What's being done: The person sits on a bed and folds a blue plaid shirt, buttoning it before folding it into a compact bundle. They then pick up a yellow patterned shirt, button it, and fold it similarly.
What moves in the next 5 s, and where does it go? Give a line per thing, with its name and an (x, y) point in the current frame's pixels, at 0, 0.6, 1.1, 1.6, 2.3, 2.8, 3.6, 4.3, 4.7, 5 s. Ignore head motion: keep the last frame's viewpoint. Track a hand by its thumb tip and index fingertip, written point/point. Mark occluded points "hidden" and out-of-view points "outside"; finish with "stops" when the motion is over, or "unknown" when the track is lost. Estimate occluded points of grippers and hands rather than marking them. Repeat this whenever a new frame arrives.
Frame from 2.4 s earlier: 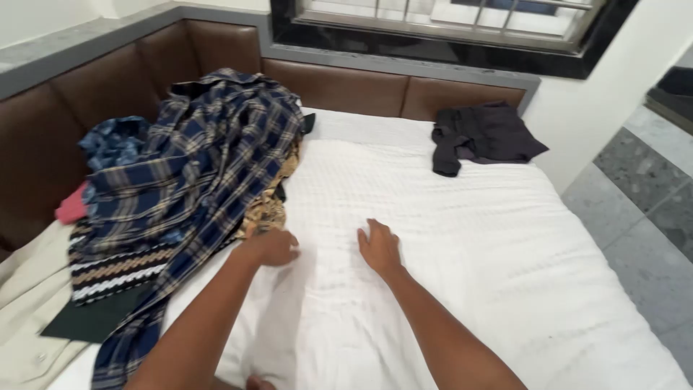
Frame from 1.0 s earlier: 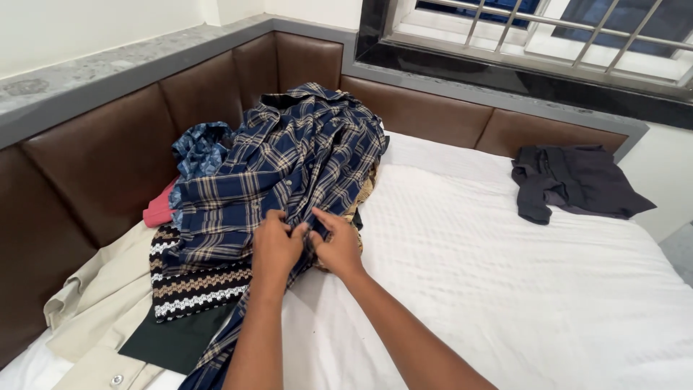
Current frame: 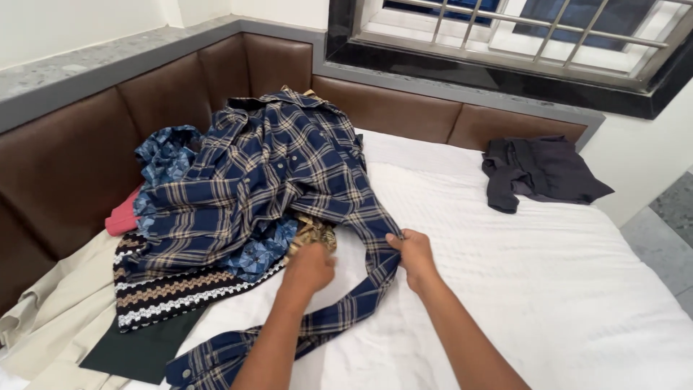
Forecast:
blue plaid shirt: (265, 179) (273, 196) (307, 224) (374, 247) (368, 247) (381, 249) (387, 253) (429, 294) (436, 302) (426, 313)
left hand: (334, 264)/(325, 264) (328, 223)/(345, 220) (427, 263)/(433, 265) (414, 319)/(404, 304) (423, 356)/(416, 333) (483, 347)/(486, 343) (436, 329)/(428, 325) (348, 284)/(318, 280) (364, 271)/(360, 280) (329, 344)/(329, 345)
right hand: (388, 238)/(387, 242) (437, 291)/(425, 300) (429, 289)/(406, 284) (607, 261)/(586, 246) (493, 297)/(528, 275) (508, 308)/(498, 334) (581, 281)/(609, 272) (521, 280)/(517, 283) (523, 319)/(516, 322) (546, 374)/(540, 368)

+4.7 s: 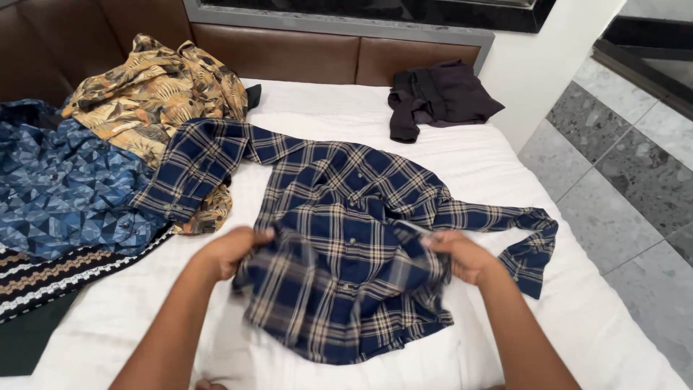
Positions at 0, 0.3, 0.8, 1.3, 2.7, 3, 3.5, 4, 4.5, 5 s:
blue plaid shirt: (346, 244) (340, 256) (346, 261) (345, 253) (340, 241) (344, 250) (351, 256) stops
left hand: (270, 228)/(271, 239) (248, 307)/(252, 308) (267, 218)/(253, 232) (274, 153)/(269, 177) (267, 263)/(262, 281) (269, 277)/(263, 300) (262, 275)/(249, 310) (263, 244)/(250, 260) (242, 325)/(236, 348) (274, 237)/(264, 258)
right hand: (426, 243)/(422, 246) (450, 286)/(446, 283) (440, 207)/(431, 222) (431, 158)/(425, 157) (453, 230)/(447, 227) (444, 258)/(438, 257) (469, 296)/(482, 281) (400, 241)/(420, 214) (396, 244)/(418, 219) (389, 239)/(400, 216)

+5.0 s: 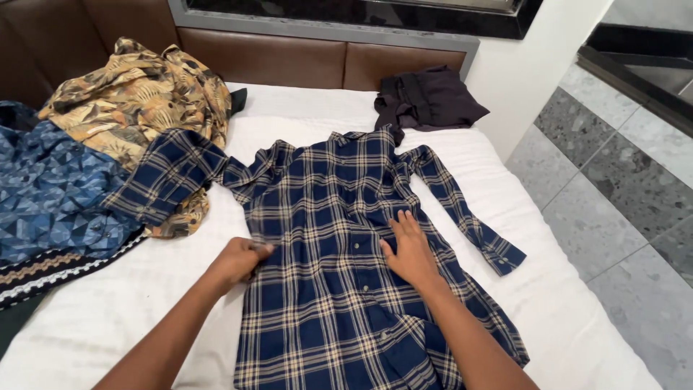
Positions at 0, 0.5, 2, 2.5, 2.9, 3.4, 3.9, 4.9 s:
blue plaid shirt: (346, 258) (355, 268) (363, 281) (369, 285) (362, 290) (353, 304) (353, 299) (354, 295)
left hand: (269, 239)/(259, 260) (296, 266)/(265, 298) (331, 213)/(343, 196) (337, 214)/(332, 205) (321, 241)/(315, 234) (331, 259)/(325, 251) (330, 251)/(322, 249) (341, 252)/(333, 248)
right hand: (384, 241)/(395, 218) (370, 251)/(371, 242) (358, 251)/(354, 227) (353, 250)/(356, 225) (322, 237)/(325, 239) (332, 242)/(331, 250) (336, 245)/(342, 256) (357, 222)/(354, 225)

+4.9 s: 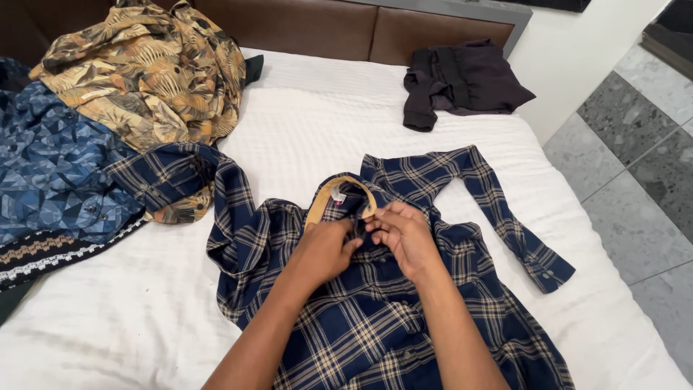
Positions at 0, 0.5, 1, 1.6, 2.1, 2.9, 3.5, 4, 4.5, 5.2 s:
left hand: (361, 242)/(352, 237) (356, 240)/(346, 228) (349, 225)/(348, 227) (327, 226)/(329, 220) (382, 270)/(361, 269) (354, 225)/(348, 225) (356, 225)/(359, 227) (353, 222)/(358, 225) (343, 226)/(357, 217) (348, 210)/(343, 207)
right hand: (380, 209)/(377, 213) (356, 229)/(355, 232) (359, 224)/(362, 237) (377, 206)/(376, 219) (380, 205)/(374, 211) (360, 221)/(362, 217) (370, 223)/(373, 226) (364, 223)/(362, 225) (381, 204)/(376, 206) (353, 217)/(355, 217)

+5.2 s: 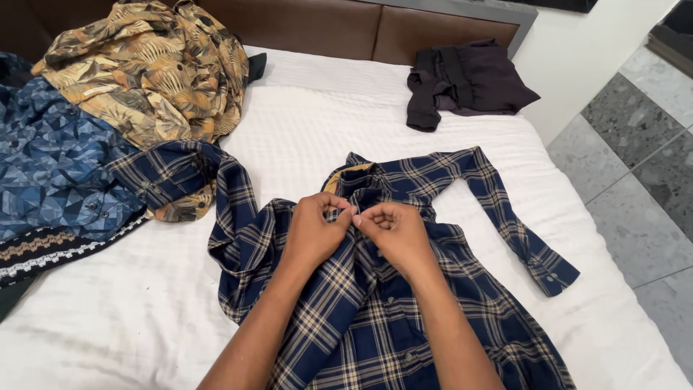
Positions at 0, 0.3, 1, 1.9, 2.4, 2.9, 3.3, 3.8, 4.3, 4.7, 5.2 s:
left hand: (352, 210)/(347, 207) (349, 210)/(354, 214) (349, 213)/(353, 217) (374, 226)/(366, 221) (353, 211)/(353, 210) (363, 229)/(361, 218) (368, 221)/(367, 220) (334, 223)/(345, 218) (381, 262)/(378, 262) (376, 225)/(370, 225) (367, 226)/(363, 214)
right hand: (357, 217)/(359, 217) (360, 218)/(361, 218) (379, 212)/(376, 217) (371, 210)/(371, 203) (350, 227)/(363, 216) (369, 219)/(372, 217) (383, 212)/(380, 218) (390, 204)/(384, 209) (389, 198)/(384, 203) (381, 205)/(381, 207) (374, 221)/(374, 221)

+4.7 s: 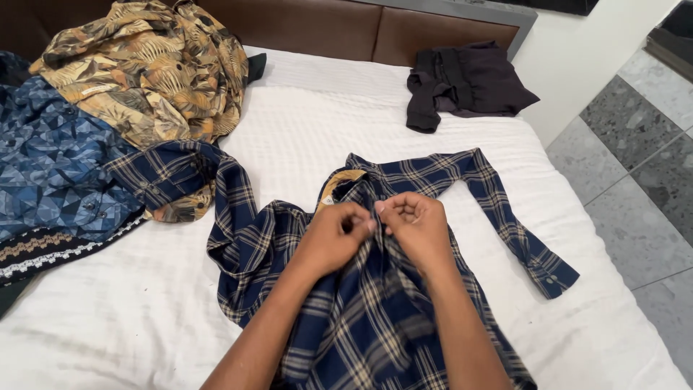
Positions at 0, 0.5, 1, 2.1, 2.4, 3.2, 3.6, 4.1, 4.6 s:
blue plaid shirt: (363, 282) (361, 281) (360, 281) (355, 282) (354, 278) (356, 278) (356, 279) (343, 271) (355, 270)
left hand: (375, 225)/(369, 225) (367, 227)/(362, 215) (363, 223)/(364, 223) (381, 262)/(357, 258) (364, 218)/(353, 218) (358, 223)/(354, 229) (364, 217)/(370, 222) (286, 201)/(259, 188) (337, 256)/(348, 233)
right hand: (380, 205)/(380, 208) (373, 221)/(373, 222) (378, 217)/(377, 222) (390, 199)/(389, 199) (369, 211)/(373, 213) (365, 220)/(369, 233) (374, 226)/(378, 232) (388, 219)/(411, 190) (343, 263)/(373, 186)

